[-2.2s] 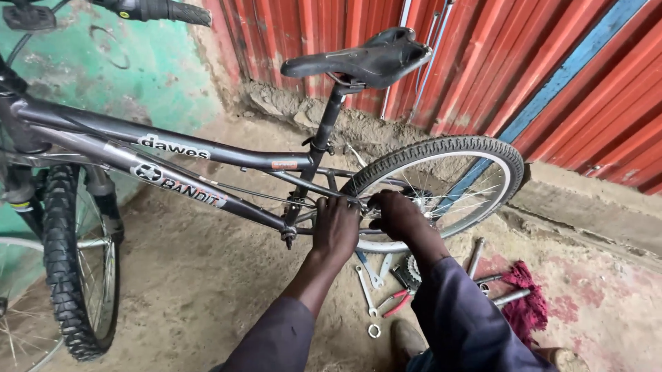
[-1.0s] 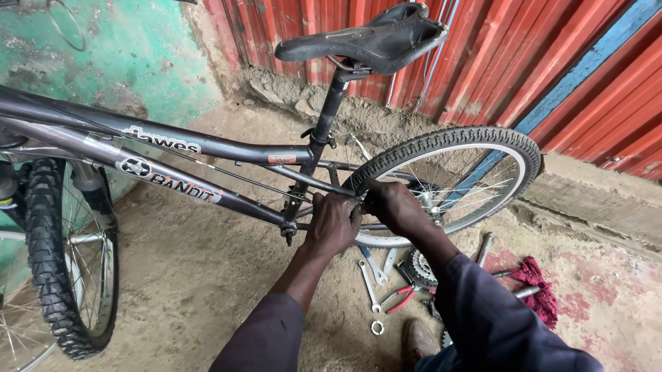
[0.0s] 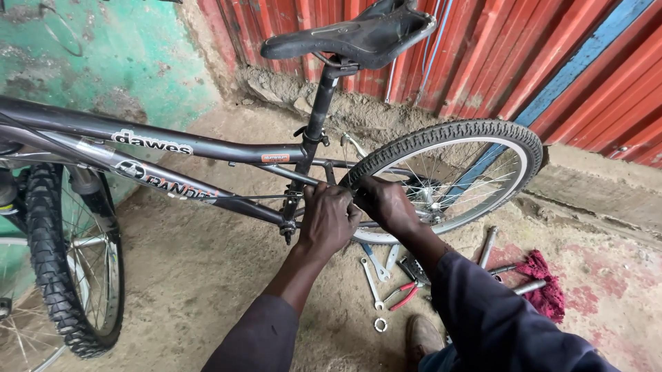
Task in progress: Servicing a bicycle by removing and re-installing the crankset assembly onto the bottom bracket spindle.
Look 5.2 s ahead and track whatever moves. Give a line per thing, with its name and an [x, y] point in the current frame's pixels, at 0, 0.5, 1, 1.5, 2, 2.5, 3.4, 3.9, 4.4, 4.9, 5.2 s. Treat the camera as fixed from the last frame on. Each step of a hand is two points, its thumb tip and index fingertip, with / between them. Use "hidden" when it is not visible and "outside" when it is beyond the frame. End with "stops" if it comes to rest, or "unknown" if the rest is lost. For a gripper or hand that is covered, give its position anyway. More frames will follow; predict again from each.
black brake cable with metal guide: [259, 197] [233, 215] [221, 218] [217, 212] [206, 221] [200, 233] [261, 201] [255, 196] [253, 205] stops
left hand: [350, 206]/[347, 210] [321, 212]/[328, 201] [314, 209]/[314, 205] [302, 201]/[302, 208] [292, 195]/[297, 202] [288, 218]/[290, 219] [161, 186]/[184, 176] [167, 183]/[178, 174] [172, 178]/[185, 173] [296, 247]/[282, 254] [327, 228]/[317, 219]
right hand: [355, 200]/[359, 195] [344, 202]/[344, 188] [335, 203]/[338, 201] [338, 190]/[337, 196] [347, 179]/[344, 184] [313, 223]/[312, 223] [348, 207]/[344, 198] [297, 209]/[296, 209] [301, 219]/[299, 215] [384, 162]/[389, 160] [392, 146]/[388, 141]

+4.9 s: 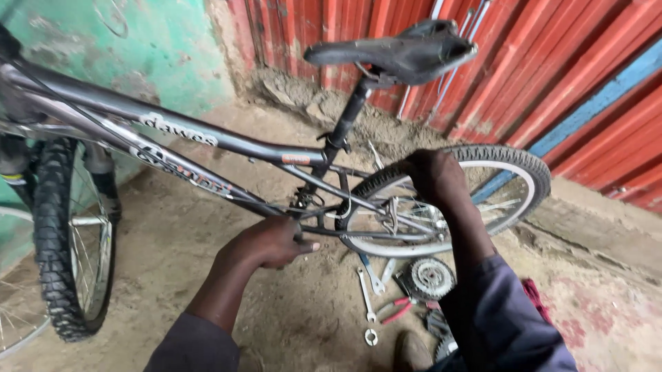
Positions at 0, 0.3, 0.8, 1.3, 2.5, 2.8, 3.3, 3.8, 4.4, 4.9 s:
black brake cable with metal guide: [264, 204] [267, 204] [298, 211] [267, 212] stops
folding hex key multi-tool: [403, 284] [403, 284] [403, 284] [399, 273] [387, 235] [337, 230] [320, 208] [324, 205] [307, 199] [317, 226]
silver crankset with chainrings: [430, 277] [430, 277] [430, 277] [420, 272] [474, 294] [500, 305] stops
left hand: [311, 244]/[294, 250] [340, 229]/[331, 220] [383, 226]/[389, 208] [389, 286]/[391, 276] [380, 219]/[392, 214] [327, 209]/[333, 193] [325, 212]/[316, 195] [320, 211]/[325, 211] [312, 213]/[313, 209] [299, 205]/[306, 190]
right hand: [400, 172]/[404, 170] [409, 157]/[406, 152] [424, 204]/[418, 202] [435, 280]/[454, 283] [398, 254]/[401, 218] [339, 265]/[348, 226] [332, 223]/[333, 213] [338, 208]/[339, 205] [327, 210]/[322, 206] [313, 248]/[311, 220]

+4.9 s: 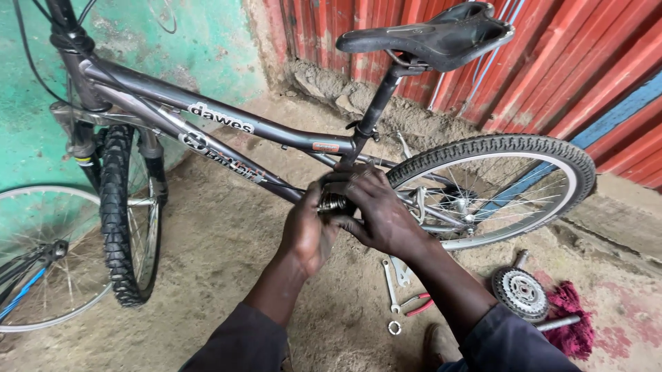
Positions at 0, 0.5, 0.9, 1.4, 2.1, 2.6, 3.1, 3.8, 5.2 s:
black brake cable with metal guide: [284, 185] [284, 185] [284, 185] [284, 185] [284, 185] [286, 196] [266, 189] [244, 194] [251, 189]
folding hex key multi-tool: [334, 202] [435, 153] [462, 147] [465, 131] [481, 156] [336, 201] [310, 201] [299, 190] [262, 97]
left hand: [317, 180]/[326, 167] [373, 190]/[379, 185] [394, 149]/[385, 134] [391, 140]/[374, 131] [402, 158]/[393, 138] [245, 173]/[251, 192] [179, 149]/[200, 151] [169, 162]/[172, 162] [60, 150]/[61, 137]
right hand: [329, 222]/[329, 196] [418, 145]/[442, 142] [435, 153]/[459, 134] [440, 129]/[475, 123] [502, 126]/[492, 123] [333, 210]/[328, 195] [311, 208]/[308, 200] [306, 201]/[305, 192] [240, 94]/[240, 93]

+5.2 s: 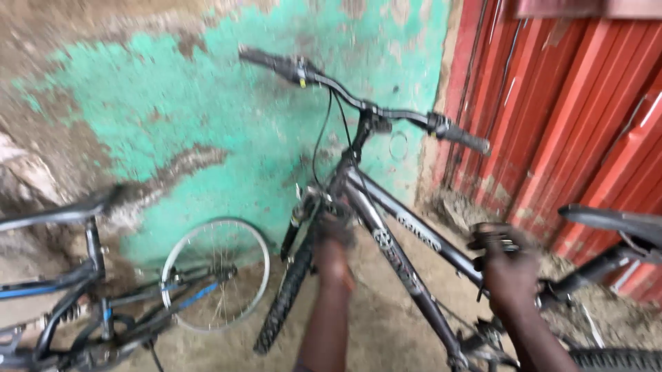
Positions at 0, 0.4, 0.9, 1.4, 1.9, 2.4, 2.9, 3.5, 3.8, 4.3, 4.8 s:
black brake cable with metal guide: [450, 312] [409, 268] [420, 276] [437, 289] [461, 298] [484, 323] [494, 298] stops
folding hex key multi-tool: [501, 244] [421, 281] [437, 292] [479, 322] [506, 330] [586, 335] outside outside outside outside [596, 262]
left hand: [335, 225]/[337, 217] [396, 249]/[400, 246] [412, 257]/[420, 265] [404, 241]/[417, 247] [387, 232]/[389, 239] [479, 341]/[467, 350] [613, 371]/[624, 344] [584, 323]/[572, 313] [574, 332]/[563, 316] [586, 325]/[575, 326] [593, 320]/[593, 324]
right hand: [482, 236]/[479, 234] [412, 286]/[410, 280] [426, 295]/[429, 290] [464, 313]/[461, 304] [490, 323]/[489, 317] [568, 333]/[575, 319] outside outside outside [660, 278]/outside [577, 258]/[583, 252]

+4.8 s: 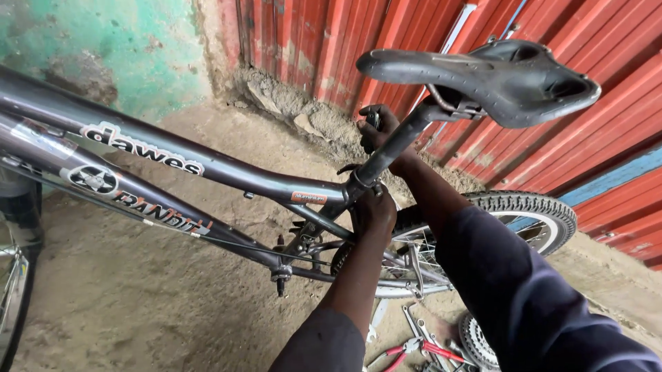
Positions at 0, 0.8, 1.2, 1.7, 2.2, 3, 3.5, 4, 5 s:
folding hex key multi-tool: [373, 121] [360, 121] [371, 126] [376, 118] [372, 125] [349, 130] [345, 132] [343, 126] [339, 143]
left hand: [373, 185]/[374, 186] [376, 192]/[361, 181] [374, 188]/[366, 199] [373, 187]/[371, 193] [382, 201]/[374, 193] [382, 190]/[382, 192] [378, 186]/[379, 193] [382, 191]/[376, 180] [378, 192]/[369, 177]
right hand: [358, 122]/[363, 113] [346, 130]/[350, 113] [355, 127]/[361, 114] [364, 117]/[370, 108] [358, 124]/[364, 114] [341, 138]/[345, 130] [337, 138]/[340, 136] [333, 135]/[338, 126] [336, 124]/[332, 131]

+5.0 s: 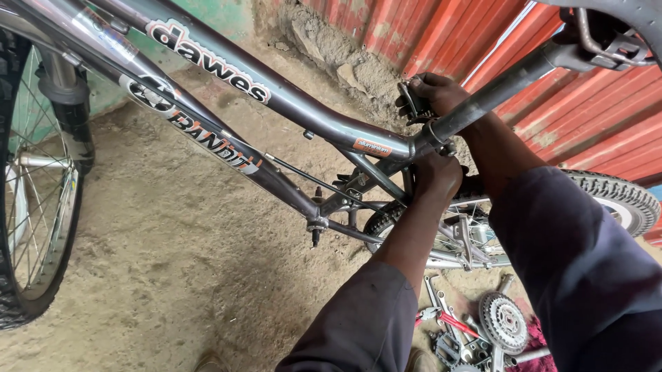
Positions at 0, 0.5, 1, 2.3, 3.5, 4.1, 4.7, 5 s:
folding hex key multi-tool: [412, 101] [429, 98] [419, 99] [422, 92] [525, 123] [442, 299] hidden hidden
left hand: [445, 164]/[435, 146] [458, 165]/[449, 141] [438, 170]/[436, 165] [448, 154]/[431, 153] [428, 162]/[424, 164] [435, 158]/[425, 165] [444, 170]/[442, 177] [431, 167]/[431, 177]
right hand: [415, 79]/[406, 86] [417, 86]/[426, 89] [412, 86]/[420, 107] [406, 85]/[415, 104] [499, 113]/[498, 117] [445, 314]/[437, 280] [480, 191]/[489, 189] [444, 154]/[440, 160]

